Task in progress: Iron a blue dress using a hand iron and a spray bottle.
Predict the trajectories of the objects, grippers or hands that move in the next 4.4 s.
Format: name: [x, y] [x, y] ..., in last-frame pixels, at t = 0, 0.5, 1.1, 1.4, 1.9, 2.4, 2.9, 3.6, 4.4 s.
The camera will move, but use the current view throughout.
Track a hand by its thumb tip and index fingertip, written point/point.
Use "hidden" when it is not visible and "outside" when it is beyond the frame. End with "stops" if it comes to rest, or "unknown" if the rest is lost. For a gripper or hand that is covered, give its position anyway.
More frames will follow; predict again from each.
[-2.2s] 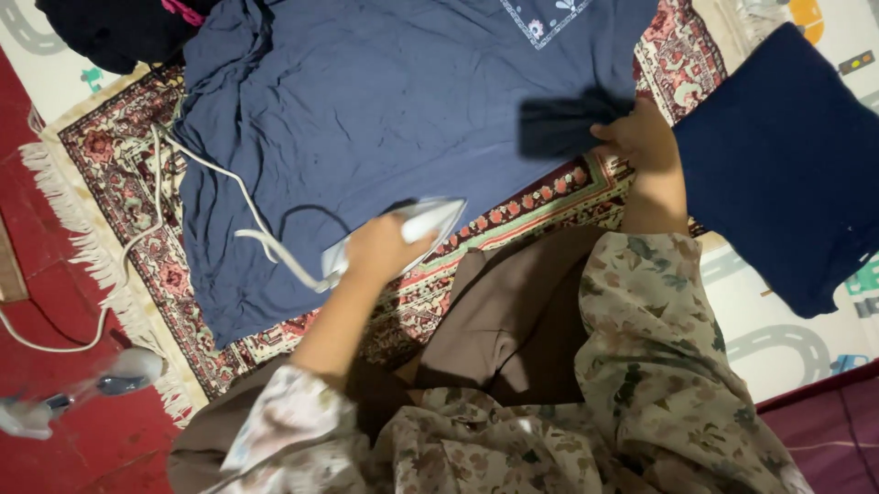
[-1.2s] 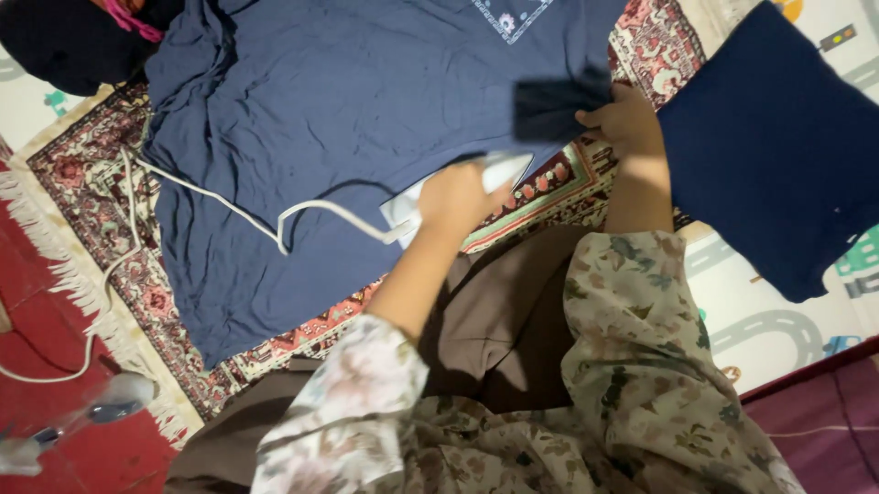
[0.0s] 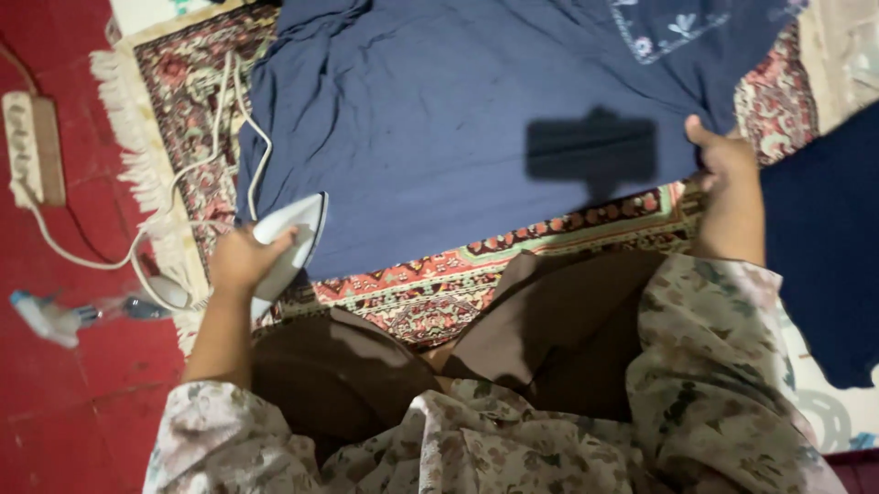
white hand iron: [279, 250] [271, 280] [276, 236] [236, 254] [326, 264] [260, 277] [323, 256] [291, 278] [280, 244]
blue dress with floral embroidery: [481, 103] [467, 104] [448, 97] [441, 86] [433, 88] [441, 89] [395, 95] stops
left hand: [296, 236]/[258, 242] [301, 292]/[281, 275] [307, 221]/[278, 220] [262, 251]/[237, 245] [361, 279]/[340, 263] [295, 279]/[277, 267] [366, 257]/[343, 243] [332, 288]/[312, 279] [312, 244]/[293, 235]
right hand: [686, 121]/[708, 122] [678, 140]/[708, 154] [668, 161]/[703, 149] [668, 145]/[714, 150] [670, 143]/[706, 149] [667, 139]/[709, 144] [674, 106]/[758, 71] [302, 169]/[303, 161] [394, 251]/[377, 207]

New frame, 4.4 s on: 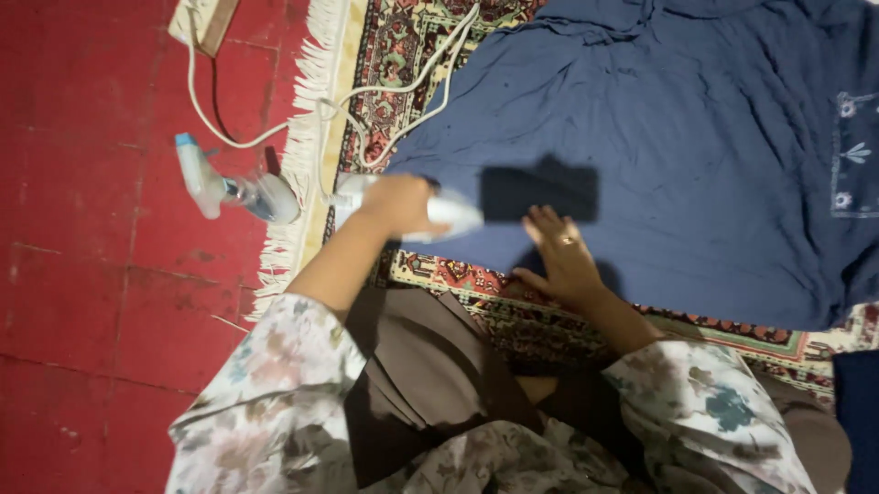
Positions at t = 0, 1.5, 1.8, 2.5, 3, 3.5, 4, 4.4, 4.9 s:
white hand iron: [409, 210] [393, 177] [395, 180] [397, 183] [383, 211] [385, 215] [411, 217] [424, 228] [479, 190]
left hand: [444, 227]/[421, 206] [431, 181]/[403, 164] [431, 183]/[405, 166] [434, 193]/[409, 173] [415, 237]/[395, 214] [419, 242]/[395, 220] [450, 234]/[428, 214] [456, 253]/[433, 228] [526, 210]/[496, 186]
right hand: [512, 270]/[520, 222] [434, 273]/[421, 256] [397, 273]/[385, 258] [361, 273]/[354, 253] [448, 276]/[454, 271] [492, 278]/[488, 267] [503, 286]/[494, 274] [509, 293]/[504, 282] [685, 280]/[706, 221]

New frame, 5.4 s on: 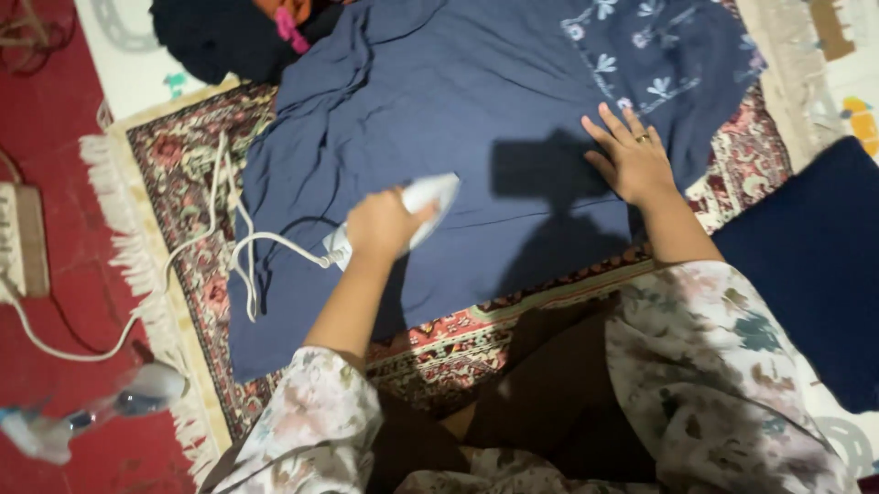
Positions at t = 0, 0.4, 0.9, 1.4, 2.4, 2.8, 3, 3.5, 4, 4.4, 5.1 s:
white hand iron: [396, 222] [433, 234] [485, 147] [539, 163] [577, 183] [452, 198] [455, 202] [605, 172] [441, 193] [415, 252] [600, 196]
blue dress with floral embroidery: [474, 148] [474, 148] [474, 148] [474, 148] [464, 145] [472, 131] [470, 129] [462, 134] [474, 141] [480, 142] [463, 142]
left hand: [440, 211]/[407, 200] [470, 248]/[446, 228] [525, 133]/[487, 127] [584, 166]/[548, 152] [622, 176]/[588, 162] [486, 203]/[452, 187] [490, 215]/[460, 196] [653, 174]/[617, 158] [475, 187]/[434, 182] [444, 270]/[417, 254] [653, 193]/[619, 180]
right hand: [588, 157]/[585, 120] [599, 138]/[600, 107] [637, 141]/[647, 105] [664, 151]/[660, 111] [691, 148]/[698, 150] [674, 162]/[670, 165] [686, 160]/[685, 162] [677, 167]/[681, 165] [652, 160]/[668, 153] [677, 150]/[683, 141] [679, 154]/[689, 155]

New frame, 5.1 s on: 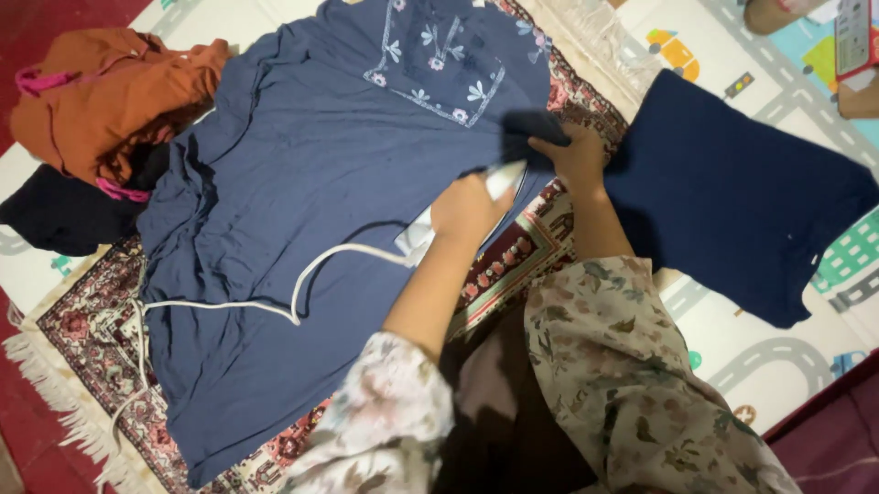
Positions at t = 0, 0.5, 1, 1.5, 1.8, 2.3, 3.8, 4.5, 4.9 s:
white hand iron: [467, 215] [449, 241] [390, 300] [317, 365] [388, 277] [294, 370] [238, 414] [226, 468] [195, 463]
blue dress with floral embroidery: [336, 209] [334, 215] [349, 208] [355, 211] [349, 209] [361, 205] [375, 197] [353, 196] [366, 173]
left hand: [509, 196]/[480, 192] [492, 219]/[465, 217] [425, 288]/[394, 285] [345, 353]/[319, 349] [425, 257]/[401, 249] [320, 355]/[291, 358] [249, 385]/[225, 407] [240, 454]/[224, 452] [209, 439]/[189, 450]
right hand: [531, 141]/[542, 136] [527, 142]/[543, 139] [538, 124]/[554, 120] [522, 136]/[524, 124] [522, 135]/[528, 125] [533, 123]/[539, 110] [527, 122]/[551, 116] [519, 131]/[545, 105] [547, 126]/[580, 138]

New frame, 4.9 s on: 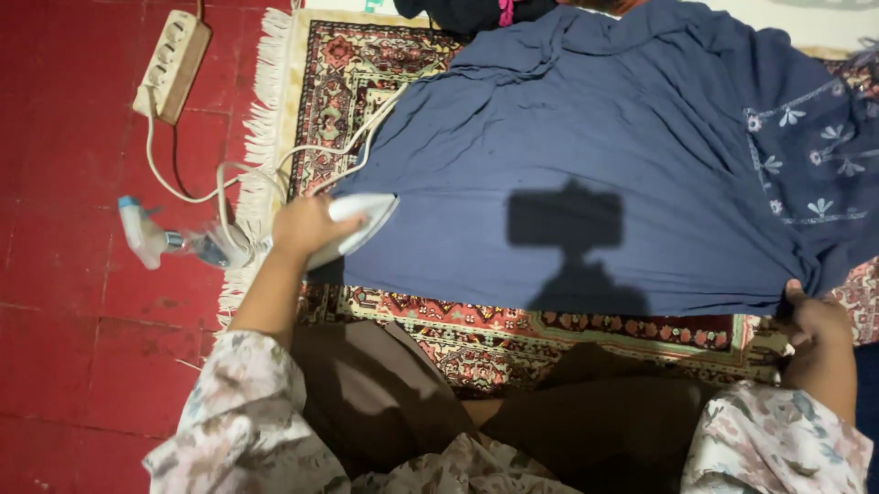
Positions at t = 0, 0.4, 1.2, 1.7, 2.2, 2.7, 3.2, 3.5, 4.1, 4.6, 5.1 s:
white hand iron: [334, 229] [325, 212] [359, 267] [348, 219] [416, 281] [397, 289] [422, 285] [359, 238] [389, 248] [410, 272] [359, 234]
blue dress with floral embroidery: [604, 165] [613, 177] [621, 185] [623, 177] [599, 185] [599, 185] [599, 185] [614, 183] [623, 191] stops
left hand: [366, 226]/[332, 215] [345, 203]/[318, 199] [395, 262]/[364, 254] [376, 207]/[341, 203] [454, 290]/[435, 272] [435, 293]/[415, 279] [460, 293]/[446, 291] [383, 220]/[367, 216] [425, 238]/[400, 232] [451, 268]/[423, 260] [385, 219]/[352, 218]
right hand: [783, 282]/[790, 313] [839, 285]/[847, 289] [853, 288]/[877, 278] [841, 287]/[869, 273] [574, 268]/[574, 238] [542, 260]/[533, 236] [398, 188]/[394, 181] [391, 167]/[389, 158] [511, 303]/[501, 261] [508, 306]/[503, 260] [505, 307]/[502, 258]

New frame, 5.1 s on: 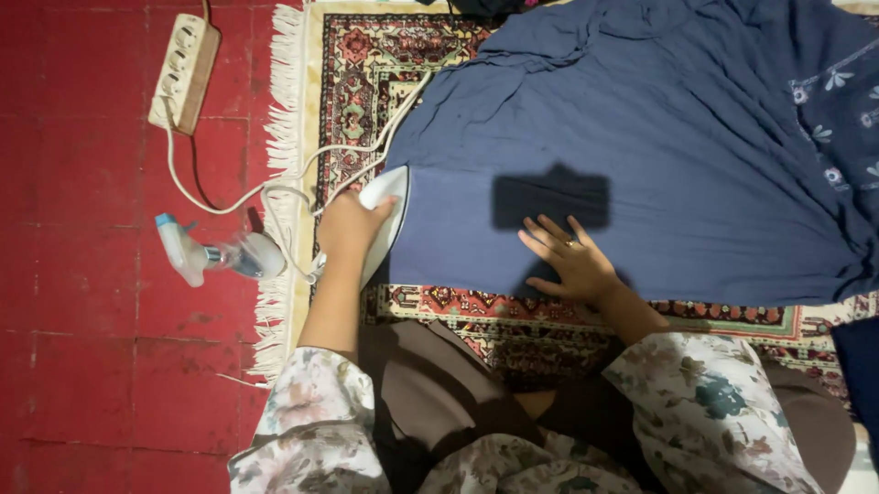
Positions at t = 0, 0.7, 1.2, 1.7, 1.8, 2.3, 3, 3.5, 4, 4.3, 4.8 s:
white hand iron: [371, 222] [325, 140] [310, 187] [311, 175] [311, 175] [311, 175] [311, 175] [311, 175] [311, 175] [311, 175] [328, 168]
blue dress with floral embroidery: [639, 151] [639, 151] [639, 151] [639, 151] [649, 151] [656, 151] [645, 168] [648, 166] [637, 157] [637, 148] [664, 158]
left hand: [397, 204]/[361, 207] [318, 142]/[310, 143] [315, 205]/[305, 194] [362, 264]/[350, 259] [408, 287]/[389, 266] [413, 288]/[428, 268] [394, 314]/[391, 298] [383, 220]/[374, 226] [379, 200]/[364, 200] [372, 211]/[359, 211] [358, 219]/[323, 215]
right hand: [529, 284]/[523, 233] [528, 282]/[521, 233] [528, 300]/[513, 257] [523, 302]/[510, 282] [521, 301]/[516, 288] [661, 331]/[640, 268] [844, 323]/[814, 298] [826, 251]/[823, 228] [800, 187]/[837, 152] [809, 174]/[862, 142] [655, 247]/[662, 190]

